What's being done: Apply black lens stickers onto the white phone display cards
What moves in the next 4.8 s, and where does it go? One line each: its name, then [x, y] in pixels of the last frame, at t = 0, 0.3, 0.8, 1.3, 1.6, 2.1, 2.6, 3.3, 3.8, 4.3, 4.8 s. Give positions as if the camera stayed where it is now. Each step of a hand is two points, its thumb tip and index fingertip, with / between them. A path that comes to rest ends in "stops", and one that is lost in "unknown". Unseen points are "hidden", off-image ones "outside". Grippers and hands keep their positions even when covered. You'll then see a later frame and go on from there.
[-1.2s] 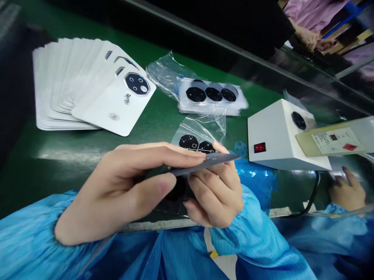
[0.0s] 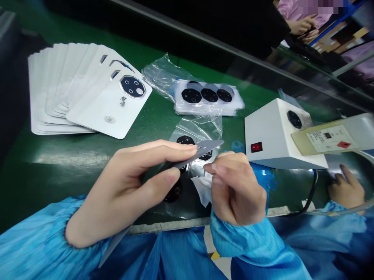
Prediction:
white phone display card: [175, 166] [180, 160] [198, 157] [212, 155] [211, 157] [207, 159] [207, 157] [208, 157] [205, 162] [209, 157] [210, 158]
left hand: [181, 167]/[202, 154] [185, 161]/[201, 150] [220, 146]/[234, 136] [224, 157]/[239, 151] [223, 159]/[241, 150] [214, 159]/[244, 151] [219, 158]/[243, 150] [219, 160]/[242, 152] [217, 166]/[239, 155] [219, 157]/[238, 150] [218, 160]/[240, 151]
right hand: [214, 178]/[207, 173] [221, 164]/[216, 162] [243, 134]/[233, 136] [222, 152]/[219, 129] [221, 151]/[219, 132] [219, 150]/[219, 130] [217, 156]/[221, 134] [218, 151]/[219, 131] [217, 153]/[221, 140] [223, 155]/[221, 133] [221, 152]/[220, 133]

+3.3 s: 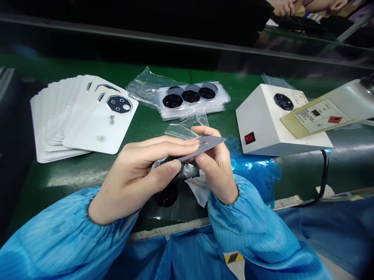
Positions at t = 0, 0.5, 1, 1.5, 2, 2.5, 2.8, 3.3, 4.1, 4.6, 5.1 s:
white phone display card: [182, 159] [183, 164] [182, 158] [185, 160] [185, 166] [181, 159] [156, 180] [124, 210] [124, 218] stops
left hand: [185, 160]/[206, 149] [188, 166]/[209, 152] [182, 158]/[202, 148] [184, 161]/[205, 148] [185, 165]/[207, 154] [181, 161]/[202, 152] [158, 141]/[176, 136] [113, 194]/[111, 171] [113, 222]/[116, 203] [115, 220]/[116, 205] [108, 219]/[116, 204]
right hand: [192, 151]/[195, 130] [195, 153]/[198, 140] [196, 154]/[197, 133] [194, 152]/[197, 132] [196, 156]/[200, 142] [194, 154]/[198, 136] [192, 149]/[196, 125] [177, 157]/[180, 158] [115, 189]/[113, 193] [119, 185]/[117, 189] [121, 187]/[118, 190]

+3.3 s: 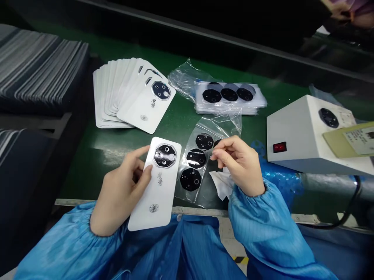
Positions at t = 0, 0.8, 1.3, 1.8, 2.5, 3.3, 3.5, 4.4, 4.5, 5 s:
left hand: [151, 167]/[149, 148] [144, 191]/[150, 176] [146, 190]/[149, 178] [142, 188]/[149, 177] [143, 190]/[154, 178] [143, 189]/[153, 180] [145, 189]/[154, 180] [142, 189]/[153, 182] [143, 189]/[153, 181] [141, 188]/[154, 179]
right hand: [213, 149]/[216, 150] [153, 164]/[150, 167] [154, 162]/[152, 165] [155, 163]/[152, 165] [154, 164]/[152, 167] [153, 162]/[152, 165] [154, 163]/[152, 166] [151, 164]/[152, 167] [152, 164]/[152, 167] [155, 159]/[149, 160]

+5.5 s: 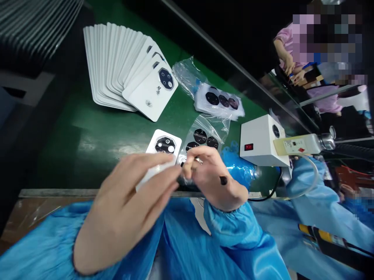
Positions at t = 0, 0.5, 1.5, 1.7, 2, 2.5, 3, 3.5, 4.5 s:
small black lens sticker: [223, 180] [230, 215] [219, 202] [219, 199] [219, 197] [223, 198] [236, 175] [244, 163] [230, 158]
left hand: [169, 181]/[178, 169] [223, 210]/[234, 214] [211, 203]/[225, 200] [211, 199]/[225, 197] [208, 196]/[224, 196] [198, 190]/[213, 194] [160, 147]/[160, 147] [156, 144]/[160, 145] [152, 162]/[158, 148]
right hand: [218, 183]/[199, 161] [233, 219]/[204, 188] [221, 205]/[220, 186] [221, 202]/[222, 189] [220, 201]/[228, 194] [223, 200]/[231, 196] [246, 173]/[240, 174] [245, 161]/[237, 166] [229, 159]/[229, 155]

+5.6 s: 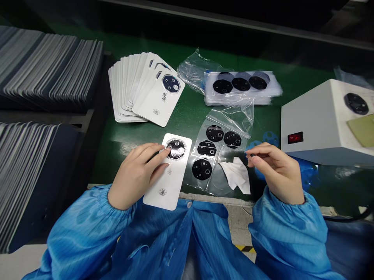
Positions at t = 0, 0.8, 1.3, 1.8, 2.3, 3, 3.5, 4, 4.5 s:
small black lens sticker: [251, 156] [252, 155] [252, 155] [260, 150] [258, 151] [255, 149] hidden hidden hidden
right hand: [251, 157]/[247, 154] [251, 157]/[247, 154] [251, 157]/[247, 153] [258, 152]/[258, 145] [257, 153]/[257, 147] [258, 149]/[256, 148] [263, 127]/[263, 126] [268, 130]/[259, 122] [178, 151]/[172, 148]

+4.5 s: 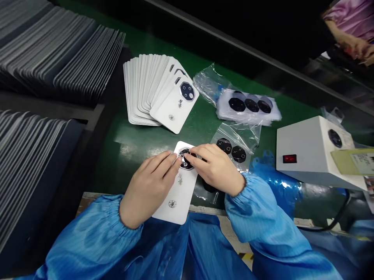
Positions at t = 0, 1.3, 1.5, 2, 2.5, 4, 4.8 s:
right hand: [192, 162]/[184, 157] [191, 165]/[187, 166] stops

